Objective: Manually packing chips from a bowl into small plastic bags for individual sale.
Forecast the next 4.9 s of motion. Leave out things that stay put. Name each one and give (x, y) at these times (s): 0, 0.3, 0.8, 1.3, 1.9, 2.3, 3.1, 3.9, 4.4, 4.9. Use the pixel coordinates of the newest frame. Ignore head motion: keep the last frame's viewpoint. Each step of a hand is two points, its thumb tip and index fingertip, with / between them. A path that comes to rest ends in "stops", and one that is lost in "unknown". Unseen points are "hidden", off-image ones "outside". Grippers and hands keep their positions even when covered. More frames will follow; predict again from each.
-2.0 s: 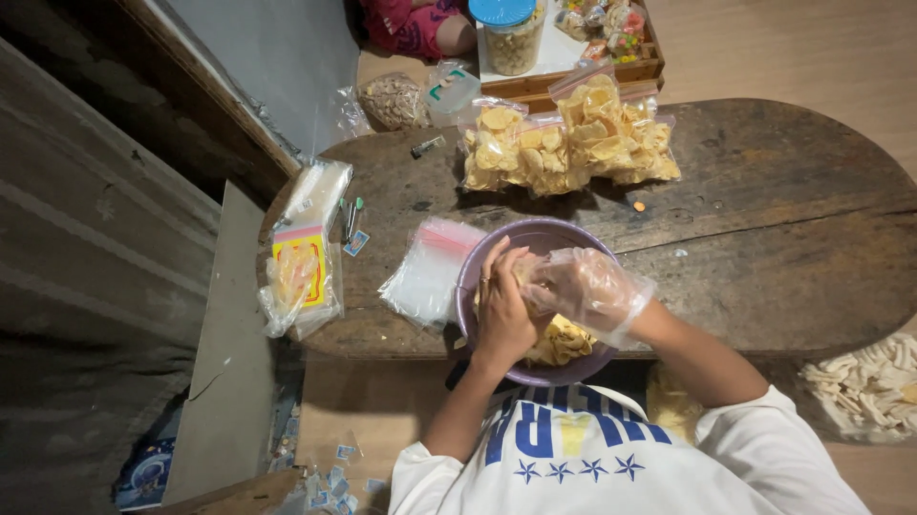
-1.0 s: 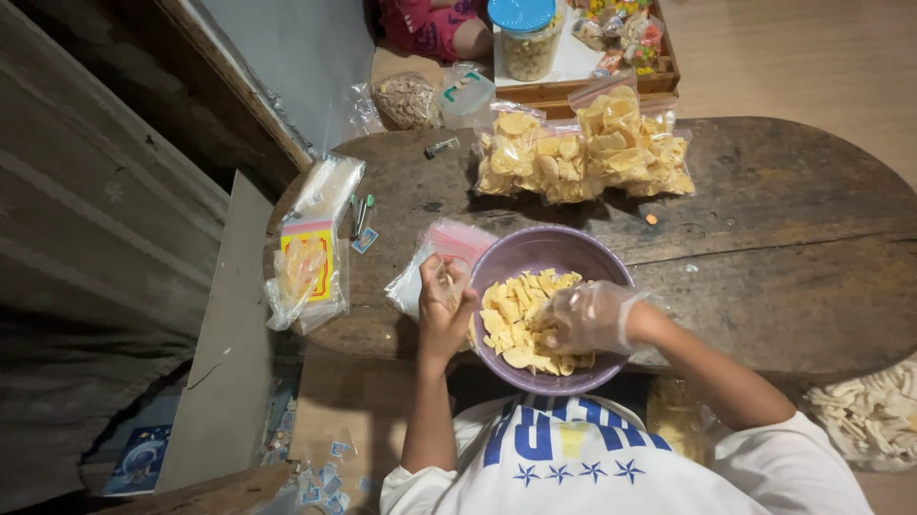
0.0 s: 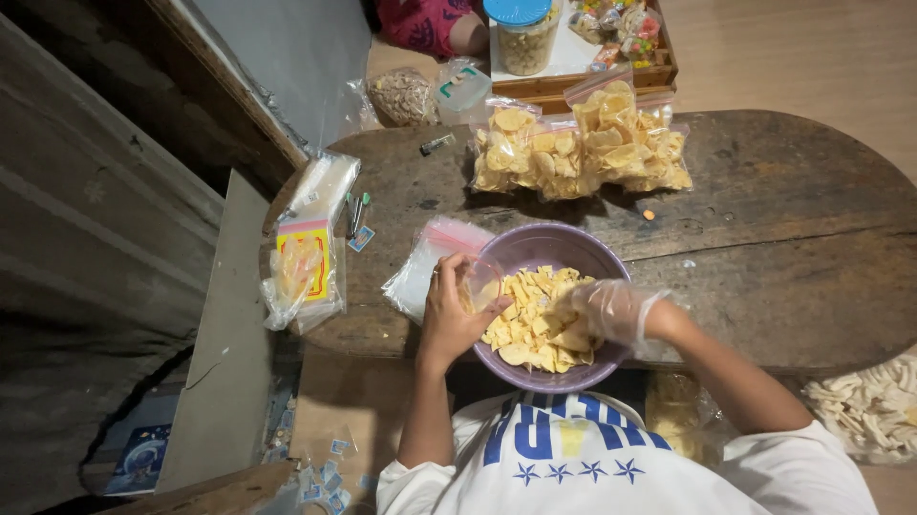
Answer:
small clear zip bag for chips: (481, 290) (487, 290) (486, 289) (488, 288) (522, 285) (547, 288) (553, 285) (505, 285) (477, 284) (487, 285)
handful of yellow chips: hidden hidden (562, 304) (564, 298) (570, 260) (570, 257) (561, 277) hidden hidden hidden
left hand: (512, 303)/(471, 261) (516, 305)/(475, 262) (518, 302)/(476, 260) (519, 303)/(477, 261) (553, 304)/(512, 261) (563, 310)/(535, 262) (543, 316)/(533, 265) (552, 291)/(511, 254) (518, 296)/(468, 247) (525, 299)/(475, 244)
right hand: (587, 342)/(586, 333) (555, 333)/(559, 327) (555, 323)/(563, 320) (552, 306)/(565, 309) (568, 280)/(564, 264) (560, 270)/(557, 250) (564, 271)/(575, 266) (579, 230)/(571, 220) (517, 301)/(517, 267) (525, 315)/(524, 288)

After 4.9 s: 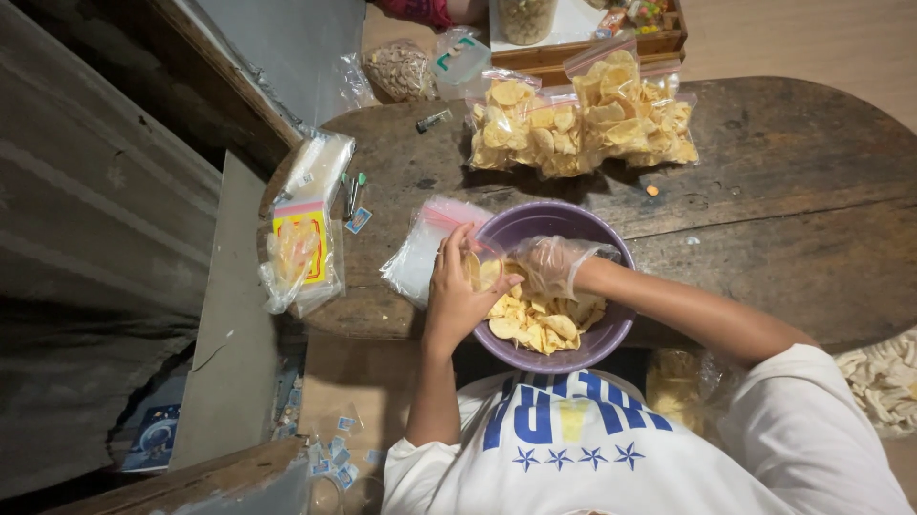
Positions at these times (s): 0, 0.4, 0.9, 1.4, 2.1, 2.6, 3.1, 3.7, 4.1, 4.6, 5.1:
small clear zip bag for chips: (483, 269) (485, 271) (505, 269) (542, 266) (557, 268) (558, 269) (554, 279) (531, 283) (544, 282) (530, 295) (529, 293)
handful of yellow chips: (530, 275) (533, 272) (546, 255) (567, 248) (562, 256) hidden hidden hidden hidden hidden hidden
left hand: (521, 284)/(470, 227) (522, 285)/(474, 234) (538, 284)/(493, 238) (563, 286)/(531, 243) (580, 294)/(541, 249) (588, 297)/(543, 255) (568, 304)/(547, 252) (562, 317)/(523, 234) (558, 317)/(543, 276) (555, 321)/(542, 295) (543, 304)/(536, 265)
right hand: (525, 297)/(524, 269) (534, 289)/(529, 270) (546, 267)/(543, 255) (567, 252)/(575, 230) (558, 276)/(557, 251) (551, 275)/(554, 248) (550, 279)/(538, 256) (584, 273)/(560, 255) (554, 284)/(540, 271) (552, 292)/(542, 267) (547, 301)/(535, 295)

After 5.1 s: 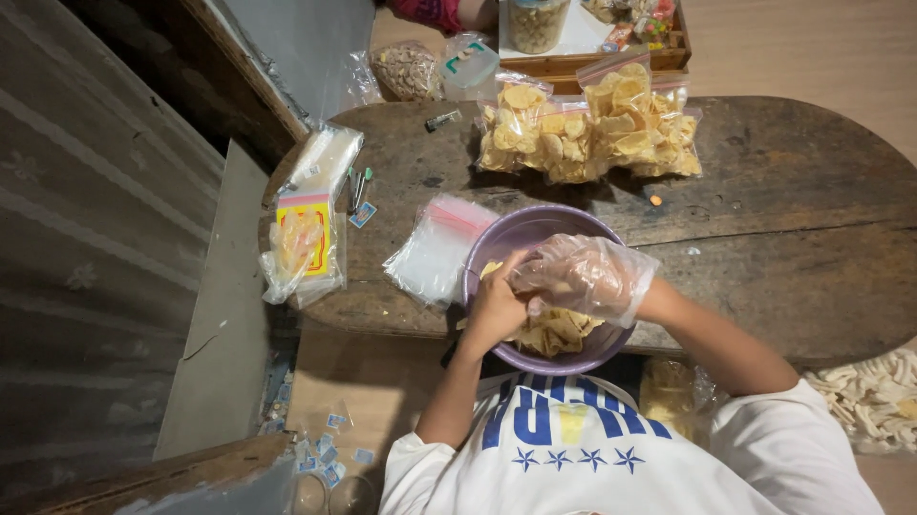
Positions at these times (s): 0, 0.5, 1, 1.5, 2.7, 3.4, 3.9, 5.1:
small clear zip bag for chips: (533, 290) (533, 284) (534, 283) (497, 280) (508, 275) (528, 269) (548, 278) (550, 267)
handful of yellow chips: hidden hidden hidden hidden (578, 281) (589, 249) (577, 236) (563, 239)
left hand: (546, 302)/(541, 262) (550, 310)/(547, 278) (550, 302)/(547, 284) (510, 283)/(504, 269) (522, 278)/(516, 248) (544, 282)/(524, 263) (566, 309)/(555, 265) (571, 287)/(556, 249)
right hand: (551, 299)/(539, 292) (555, 287)/(547, 283) (536, 287)/(531, 283) (555, 271)/(567, 270) (572, 301)/(566, 281) (588, 253)/(584, 238) (577, 234)/(579, 219) (560, 246)/(568, 229)

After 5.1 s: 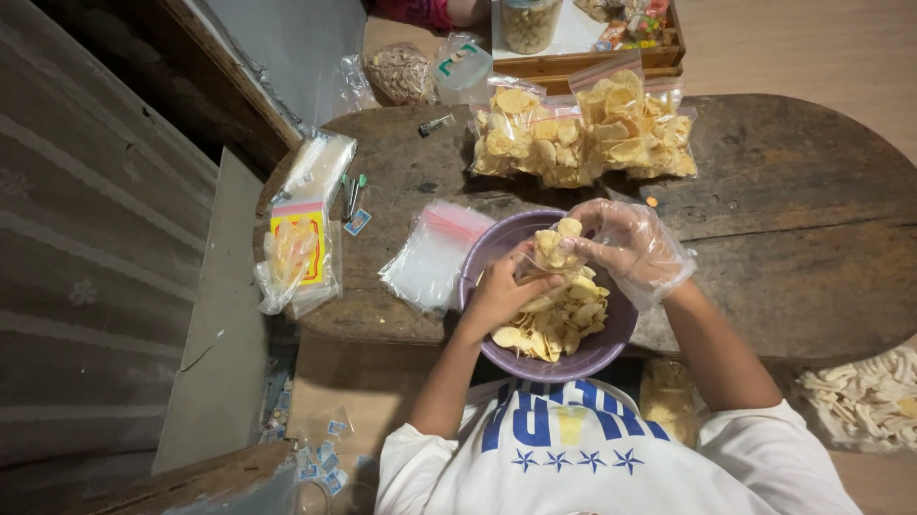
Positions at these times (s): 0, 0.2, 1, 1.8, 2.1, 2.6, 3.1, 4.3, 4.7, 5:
small clear zip bag for chips: (546, 272) (544, 278) (542, 274) (539, 284) (546, 286) (538, 287) (543, 287) (542, 289) stops
handful of yellow chips: (559, 243) (549, 259) (543, 263) hidden hidden hidden hidden hidden hidden hidden
left hand: (568, 291)/(552, 252) (566, 296)/(557, 256) (557, 303)/(554, 262) (565, 295)/(561, 267) (565, 322)/(562, 273) (555, 321)/(545, 285) (549, 316)/(549, 279) (547, 325)/(549, 273) (545, 299)/(547, 268) (550, 298)/(552, 268)
right hand: (556, 251)/(563, 233) (558, 258)/(561, 249) (560, 248)/(561, 255) (583, 216)/(590, 220) (580, 246)/(589, 237) (547, 281)/(554, 267) (551, 306)/(555, 288) (558, 275)/(546, 258) (633, 229)/(634, 205) (635, 199)/(668, 167)

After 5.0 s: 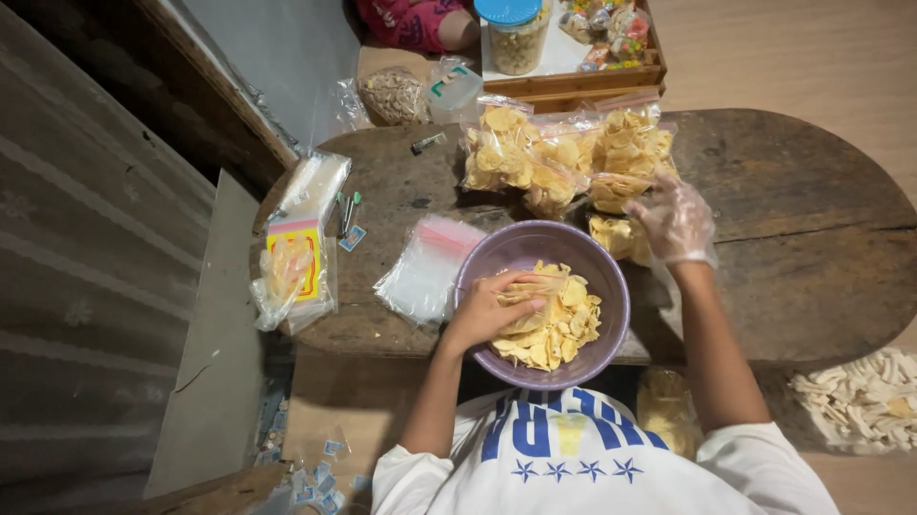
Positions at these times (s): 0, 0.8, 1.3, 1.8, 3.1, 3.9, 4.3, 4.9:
small clear zip bag for chips: (527, 302) (530, 295) (522, 298) (523, 296) (519, 301) (533, 319) stops
filled zip bag of chips: (618, 190) (609, 126) (601, 129) stops
filled zip bag of chips: (553, 186) (553, 186) (553, 186) (553, 186) (539, 128) stops
left hand: (541, 309)/(543, 280) (541, 303)/(545, 281) (536, 307)/(538, 279) (539, 313)/(541, 283) (534, 306)/(534, 283) (532, 326)/(541, 290) (531, 339)/(549, 293) (536, 327)/(542, 291)
right hand: (622, 212)/(652, 182) (628, 82)/(622, 85) (619, 106)/(618, 97) (576, 163)/(571, 153) (562, 76)/(550, 65) (536, 313)/(530, 303) (544, 307)/(534, 304) (539, 301)/(537, 291)

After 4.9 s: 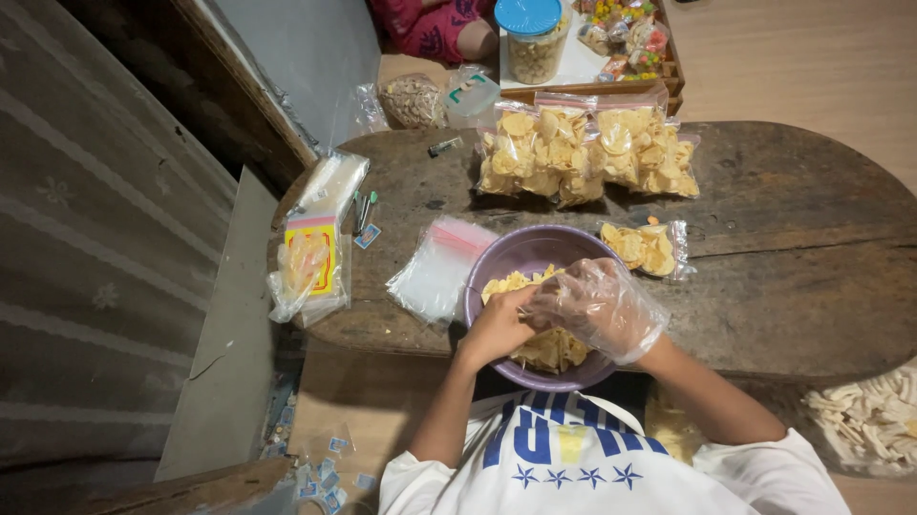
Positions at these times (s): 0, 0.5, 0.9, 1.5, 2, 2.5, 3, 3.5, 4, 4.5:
small clear zip bag for chips: (547, 323) (547, 323) (550, 314) (534, 310) (526, 293) (529, 292) (529, 306) (541, 308) (542, 278) (732, 152)
left hand: (547, 330)/(554, 295) (547, 334)/(559, 296) (556, 314)/(564, 283) (528, 295)/(528, 291) (503, 264)/(503, 262) (510, 263)/(510, 266) (516, 278)/(514, 278) (521, 282)/(522, 284) (507, 239)/(503, 249) (442, 276)/(434, 268)
right hand: (550, 304)/(548, 294) (568, 312)/(548, 307) (560, 293)/(557, 285) (553, 279)/(557, 267) (546, 281)/(548, 274) (545, 273)/(550, 269) (547, 284)/(552, 276) (571, 291)/(573, 286) (561, 303)/(571, 252) (733, 165)/(740, 161)

